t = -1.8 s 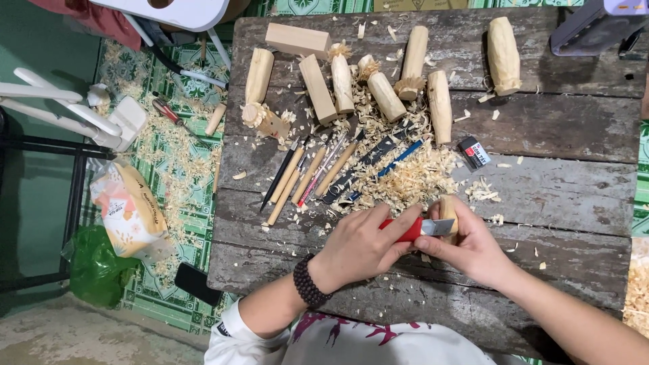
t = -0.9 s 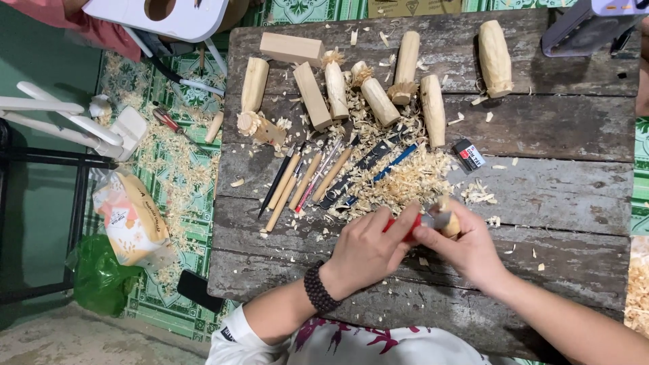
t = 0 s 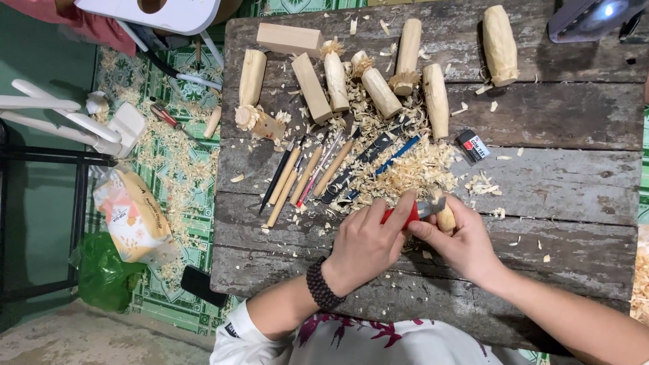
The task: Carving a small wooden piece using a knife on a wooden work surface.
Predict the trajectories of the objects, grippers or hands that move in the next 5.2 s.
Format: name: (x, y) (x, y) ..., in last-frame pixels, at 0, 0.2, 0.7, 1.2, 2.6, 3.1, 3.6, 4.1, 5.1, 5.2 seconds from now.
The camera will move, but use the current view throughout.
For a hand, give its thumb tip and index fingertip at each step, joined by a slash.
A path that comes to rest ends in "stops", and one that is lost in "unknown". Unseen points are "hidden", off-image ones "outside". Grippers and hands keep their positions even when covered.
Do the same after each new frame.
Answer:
right hand: (406, 227)/(424, 225) (405, 231)/(425, 224) (404, 229)/(424, 224) (406, 230)/(424, 225) (413, 213)/(421, 223) (407, 235)/(423, 202) (406, 225)/(421, 220) (402, 226)/(415, 221) (401, 223)/(416, 216) (397, 231)/(412, 216)

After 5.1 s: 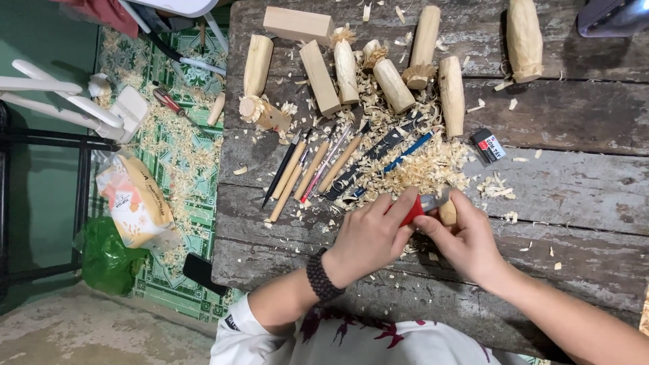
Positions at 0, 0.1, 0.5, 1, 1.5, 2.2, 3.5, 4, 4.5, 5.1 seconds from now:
right hand: (411, 220)/(427, 213) (406, 228)/(422, 213) (410, 223)/(426, 216) (414, 215)/(432, 228) (430, 224)/(428, 196) (415, 229)/(429, 212) (416, 213)/(425, 217) (407, 236)/(422, 211) (414, 231)/(421, 211) (416, 221)/(423, 214)

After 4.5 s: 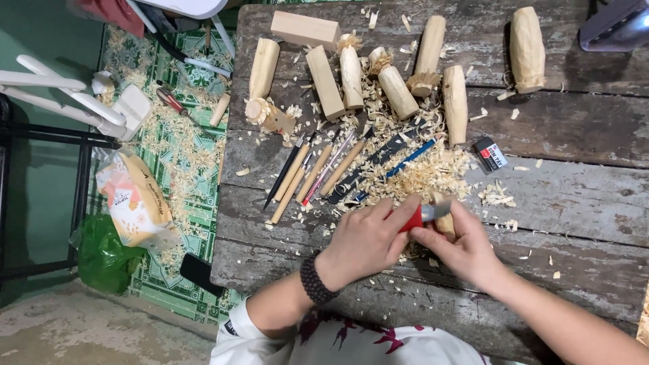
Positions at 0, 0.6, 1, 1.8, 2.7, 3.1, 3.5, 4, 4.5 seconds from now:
left hand: (402, 230)/(418, 197) (408, 229)/(416, 192) (402, 231)/(415, 195) (404, 239)/(412, 204) (411, 233)/(412, 198) (410, 232)/(406, 198) (403, 232)/(406, 202) (402, 239)/(411, 206) (403, 226)/(407, 196)
right hand: (416, 234)/(423, 215) (418, 224)/(426, 218) (415, 229)/(427, 219) (412, 231)/(425, 221) (424, 217)/(422, 215) (431, 223)/(421, 196) (418, 234)/(425, 212) (414, 237)/(424, 212) (411, 222)/(422, 211)

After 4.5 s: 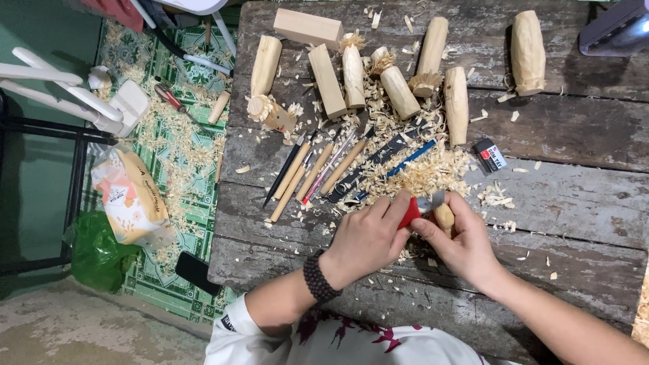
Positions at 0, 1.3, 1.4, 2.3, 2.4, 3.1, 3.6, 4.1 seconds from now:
right hand: (411, 222)/(422, 211) (411, 231)/(427, 212) (412, 227)/(426, 212) (406, 218)/(423, 212) (405, 218)/(423, 214) (434, 214)/(433, 207) (411, 241)/(425, 203) (412, 222)/(422, 215)

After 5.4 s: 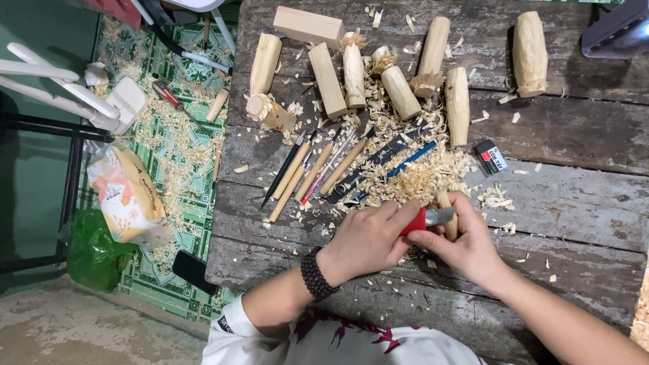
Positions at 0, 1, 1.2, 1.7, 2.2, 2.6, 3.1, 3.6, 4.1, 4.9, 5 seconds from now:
red-handled carving knife: (419, 220) (415, 216) (417, 217) (415, 209) (416, 214) (413, 208) (414, 214) stops
left hand: (403, 230)/(419, 204) (405, 230)/(415, 201) (401, 230)/(415, 201) (401, 222)/(410, 195) (409, 230)/(414, 198) (407, 224)/(408, 192) (412, 232)/(411, 198) stops
right hand: (409, 238)/(430, 215) (411, 239)/(423, 203) (410, 236)/(425, 208) (412, 218)/(426, 214) (421, 225)/(427, 197) (416, 214)/(424, 208) (431, 221)/(428, 186) (412, 238)/(422, 203) (410, 231)/(422, 203) (402, 232)/(423, 201) (404, 230)/(423, 202)

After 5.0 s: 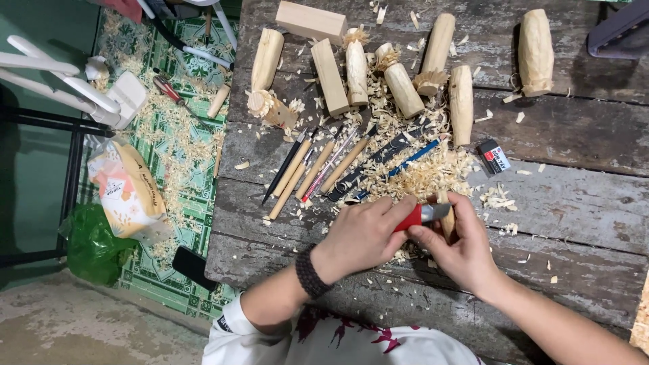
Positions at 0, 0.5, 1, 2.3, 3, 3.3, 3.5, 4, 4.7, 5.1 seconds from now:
left hand: (399, 225)/(413, 199) (406, 226)/(414, 195) (403, 228)/(415, 199) (406, 229)/(415, 197) (404, 224)/(408, 191) (408, 219)/(408, 190) (409, 222)/(412, 192) (407, 235)/(403, 208) (401, 223)/(397, 203) (416, 223)/(401, 203)
right hand: (407, 228)/(426, 200) (417, 223)/(427, 199) (415, 231)/(427, 202) (412, 226)/(427, 207) (414, 222)/(428, 214) (413, 216)/(426, 218) (413, 219)/(426, 214) (419, 242)/(421, 198) (416, 220)/(425, 205) (420, 223)/(425, 199)

